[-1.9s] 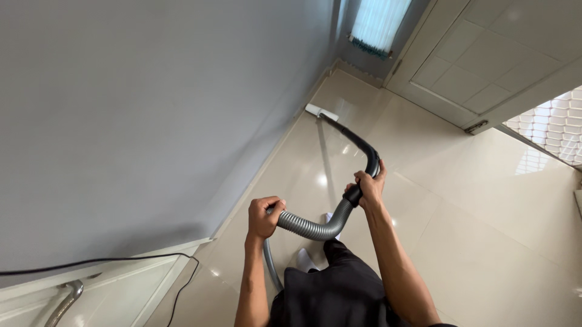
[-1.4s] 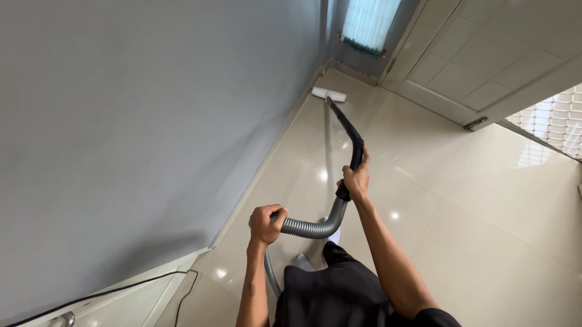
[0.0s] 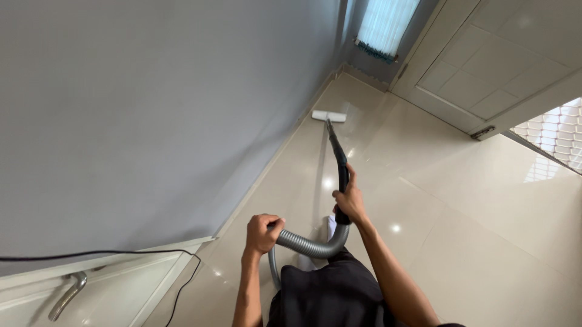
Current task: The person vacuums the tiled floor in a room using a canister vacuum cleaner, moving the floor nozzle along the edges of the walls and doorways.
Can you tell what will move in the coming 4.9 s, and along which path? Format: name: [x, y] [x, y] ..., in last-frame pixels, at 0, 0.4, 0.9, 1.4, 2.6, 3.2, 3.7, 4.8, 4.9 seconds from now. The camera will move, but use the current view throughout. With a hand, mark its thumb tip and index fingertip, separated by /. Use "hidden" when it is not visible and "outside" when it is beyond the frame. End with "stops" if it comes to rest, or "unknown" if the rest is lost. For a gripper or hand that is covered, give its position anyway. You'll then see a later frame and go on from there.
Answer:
vacuum cleaner wand with grey hose and white nozzle: [343, 171] [339, 184] [336, 196] [363, 225] [429, 256] [440, 273] [426, 266] [426, 260] [426, 258]
left hand: [283, 220]/[281, 226] [285, 230]/[284, 237] [301, 251]/[298, 259] [338, 276]/[335, 280] [378, 293]/[370, 300] [374, 303]/[369, 308] [365, 304]/[360, 310] [367, 304]/[363, 304] [369, 304]/[364, 305]
right hand: [337, 195]/[351, 164] [337, 207]/[346, 174] [343, 224]/[342, 189] [373, 257]/[369, 223] [429, 279]/[433, 242] [431, 298]/[449, 261] [426, 298]/[427, 258] [425, 291]/[430, 254] [425, 288]/[430, 252]

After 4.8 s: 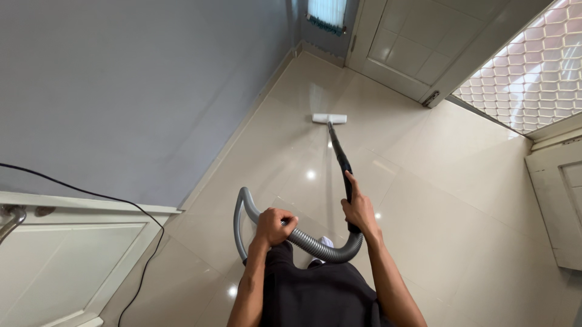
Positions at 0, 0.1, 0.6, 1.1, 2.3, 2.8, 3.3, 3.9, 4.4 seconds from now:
vacuum cleaner wand with grey hose and white nozzle: [346, 174] [346, 172] [328, 170] [317, 156] [337, 144] [341, 138] [370, 118] [363, 103] [373, 94]
left hand: [296, 219]/[294, 222] [297, 219]/[295, 222] [291, 218]/[290, 223] [289, 210]/[289, 215] [315, 190]/[314, 197] [330, 186]/[329, 192] [365, 166]/[364, 171] [370, 152]/[370, 159] [388, 149]/[389, 155]
right hand: [347, 203]/[351, 170] [347, 200]/[350, 168] [334, 198]/[327, 166] [329, 184]/[318, 153] [354, 169]/[338, 141] [368, 161]/[342, 136] [397, 134]/[368, 112] [389, 117]/[360, 99] [400, 107]/[370, 94]

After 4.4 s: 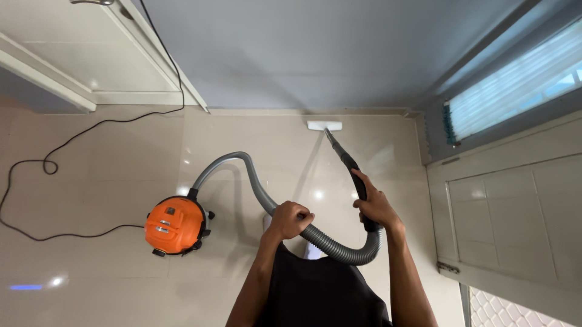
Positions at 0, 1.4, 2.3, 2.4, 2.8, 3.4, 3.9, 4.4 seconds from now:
vacuum cleaner wand with grey hose and white nozzle: [355, 174] [344, 178] [351, 178] [350, 174] [327, 163] [306, 164] [304, 156] [325, 162]
left hand: [312, 216]/[310, 222] [299, 224]/[296, 226] [301, 214]/[298, 219] [300, 210]/[297, 214] [273, 189]/[270, 194] [248, 186]/[242, 194] [244, 180]/[240, 186] [268, 177]/[262, 183]
right hand: [357, 205]/[355, 171] [346, 208]/[345, 174] [352, 205]/[351, 170] [349, 201]/[350, 167] [323, 188]/[331, 158] [297, 188]/[312, 161] [297, 181]/[308, 154] [315, 184]/[330, 158]

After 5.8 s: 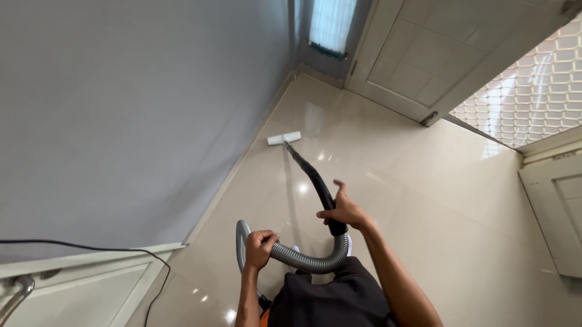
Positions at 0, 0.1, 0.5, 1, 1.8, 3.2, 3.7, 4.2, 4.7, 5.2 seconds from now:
vacuum cleaner wand with grey hose and white nozzle: [321, 189] [324, 189] [356, 166] [378, 164] [335, 158] [290, 188] [305, 164] [314, 151] [318, 155] [321, 145]
left hand: [277, 235]/[278, 243] [275, 231]/[276, 238] [290, 216]/[287, 225] [368, 167]/[352, 161] [345, 144]/[340, 150] [294, 214]/[277, 190] [302, 194]/[296, 165] [311, 176]/[305, 147] [319, 183]/[307, 156] [320, 171]/[309, 144]
right hand: [322, 214]/[337, 183] [326, 211]/[325, 194] [355, 193]/[357, 175] [367, 187]/[368, 180] [339, 224]/[341, 218] [384, 223]/[387, 220] [390, 224]/[396, 224] [395, 223]/[402, 224] [409, 215]/[413, 217] [413, 214]/[418, 214]

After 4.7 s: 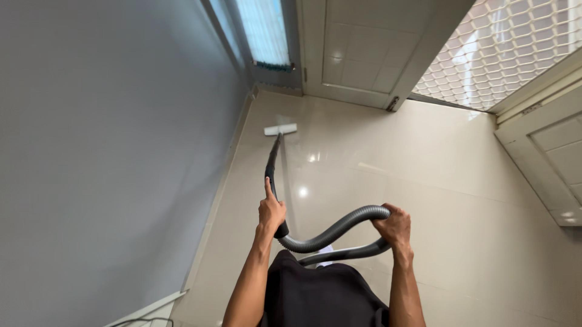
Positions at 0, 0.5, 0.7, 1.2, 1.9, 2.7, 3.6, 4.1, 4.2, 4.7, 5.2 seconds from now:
vacuum cleaner wand with grey hose and white nozzle: [270, 176] [270, 166] [264, 165] [241, 162] [244, 161] [239, 171] [234, 170] [240, 156] [238, 168] [240, 139] [235, 180]
left hand: [280, 203]/[262, 179] [279, 190]/[262, 167] [274, 191]/[259, 166] [247, 189]/[237, 160] [252, 185]/[246, 160] [243, 196]/[239, 168] [239, 196]/[233, 169] [247, 182]/[240, 155] [244, 197]/[236, 168] [249, 161]/[241, 136] [240, 210]/[233, 181]
right hand: [372, 214]/[377, 214] [375, 212]/[380, 211] [363, 217]/[368, 215] [329, 226]/[336, 222] [315, 235]/[321, 231] [316, 235]/[316, 226] [312, 235]/[314, 221] [313, 232]/[319, 231] [316, 233]/[321, 229] [309, 230]/[317, 229] [317, 230]/[317, 224]

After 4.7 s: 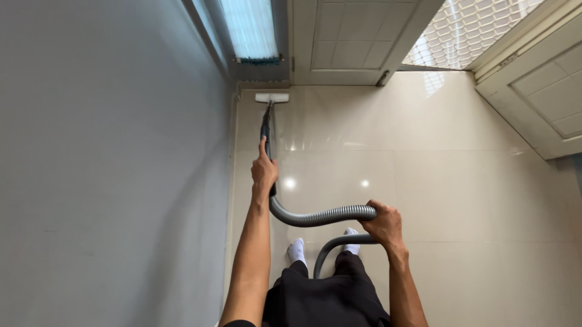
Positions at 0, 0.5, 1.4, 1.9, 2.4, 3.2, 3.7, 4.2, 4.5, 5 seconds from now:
vacuum cleaner wand with grey hose and white nozzle: [266, 140] [272, 182] [279, 182] [261, 152] [236, 164] [228, 151] [226, 153] [220, 188] [214, 176] [221, 194]
left hand: [274, 160]/[262, 137] [281, 210]/[269, 183] [289, 208]/[273, 183] [272, 171]/[257, 150] [245, 189]/[232, 165] [240, 173]/[228, 152] [240, 173]/[225, 152] [234, 213]/[217, 190] [226, 198]/[211, 175] [233, 215]/[217, 192]
right hand: [359, 215]/[365, 212] [366, 213]/[364, 207] [369, 200]/[366, 193] [356, 202]/[360, 197] [328, 208]/[328, 202] [322, 213]/[326, 208] [322, 217]/[326, 212] [318, 220]/[316, 214] [314, 226]/[313, 221] [323, 245]/[321, 237]

